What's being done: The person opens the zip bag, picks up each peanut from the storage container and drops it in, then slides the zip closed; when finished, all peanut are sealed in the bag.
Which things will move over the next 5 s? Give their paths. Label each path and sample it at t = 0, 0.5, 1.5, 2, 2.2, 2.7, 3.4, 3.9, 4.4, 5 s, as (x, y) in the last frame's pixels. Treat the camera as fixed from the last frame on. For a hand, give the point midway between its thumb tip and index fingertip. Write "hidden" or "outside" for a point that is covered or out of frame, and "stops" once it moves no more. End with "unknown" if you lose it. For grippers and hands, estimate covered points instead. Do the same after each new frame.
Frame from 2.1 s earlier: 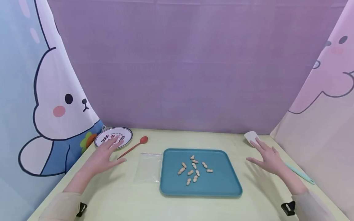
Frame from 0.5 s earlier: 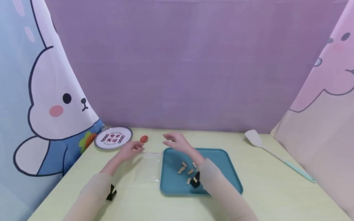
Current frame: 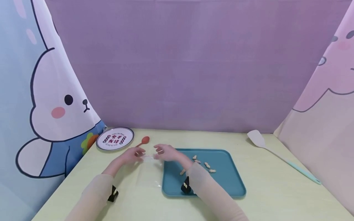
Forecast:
clear zip bag: (150, 170) (148, 173) (140, 165) (144, 160) (146, 158) (152, 155) (155, 151) (153, 154) (152, 156) (154, 152)
left hand: (143, 157) (142, 159) (145, 142) (150, 144) (152, 145) (153, 145) (147, 148) (153, 147) (155, 148) (159, 149)
right hand: (153, 152) (153, 157) (153, 154) (154, 151) (155, 150) (155, 147) (165, 144) (158, 148) (156, 152) (157, 152)

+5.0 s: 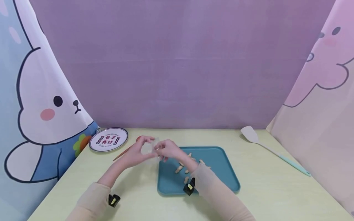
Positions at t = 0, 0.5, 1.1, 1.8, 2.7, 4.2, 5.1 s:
right hand: (152, 152) (151, 156) (150, 151) (154, 150) (155, 151) (200, 156) (202, 164)

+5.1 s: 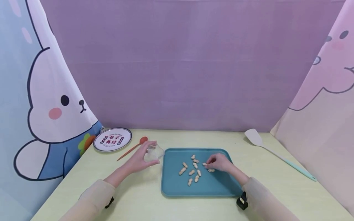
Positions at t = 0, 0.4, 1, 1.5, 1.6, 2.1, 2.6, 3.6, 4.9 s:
peanut in shell: (205, 165) (206, 161) (190, 147) (167, 145) (163, 146) (155, 148) hidden hidden hidden
right hand: (205, 166) (206, 162) (190, 148) (167, 146) (164, 146) (159, 148) (159, 148) (192, 150) (211, 171)

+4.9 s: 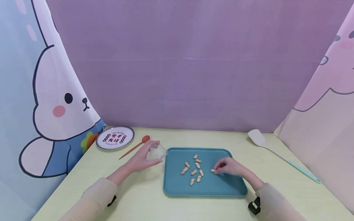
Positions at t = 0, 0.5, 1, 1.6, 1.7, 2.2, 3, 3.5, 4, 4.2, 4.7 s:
peanut in shell: (213, 171) (210, 166) (198, 157) (173, 148) (169, 148) (160, 150) hidden hidden hidden hidden hidden
right hand: (213, 172) (210, 167) (199, 158) (174, 149) (170, 148) (161, 150) (174, 149) (194, 154) (197, 159) (196, 160) (197, 163)

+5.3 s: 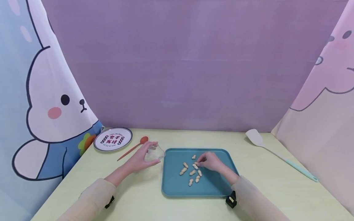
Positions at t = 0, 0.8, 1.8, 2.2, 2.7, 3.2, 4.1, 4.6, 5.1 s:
peanut in shell: (197, 163) (188, 154) (160, 153) hidden hidden hidden hidden hidden hidden
right hand: (196, 164) (187, 155) (161, 151) (163, 150) (180, 145) (191, 150) (192, 159) (193, 159) (191, 152)

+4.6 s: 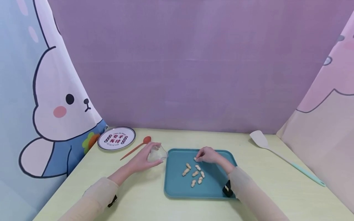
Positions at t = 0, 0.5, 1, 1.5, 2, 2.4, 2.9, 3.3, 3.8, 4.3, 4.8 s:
peanut in shell: (196, 159) (195, 152) (186, 149) (169, 149) (163, 151) hidden hidden hidden hidden hidden hidden
peanut in shell: (198, 168) (198, 168) (198, 168) (198, 168) (198, 168) (198, 168) (198, 168) (198, 168) (197, 167) (197, 163) (189, 155)
right hand: (195, 160) (193, 153) (185, 148) (170, 148) (164, 150) (171, 149) (189, 158) (195, 163) (197, 169) (197, 166) (188, 156)

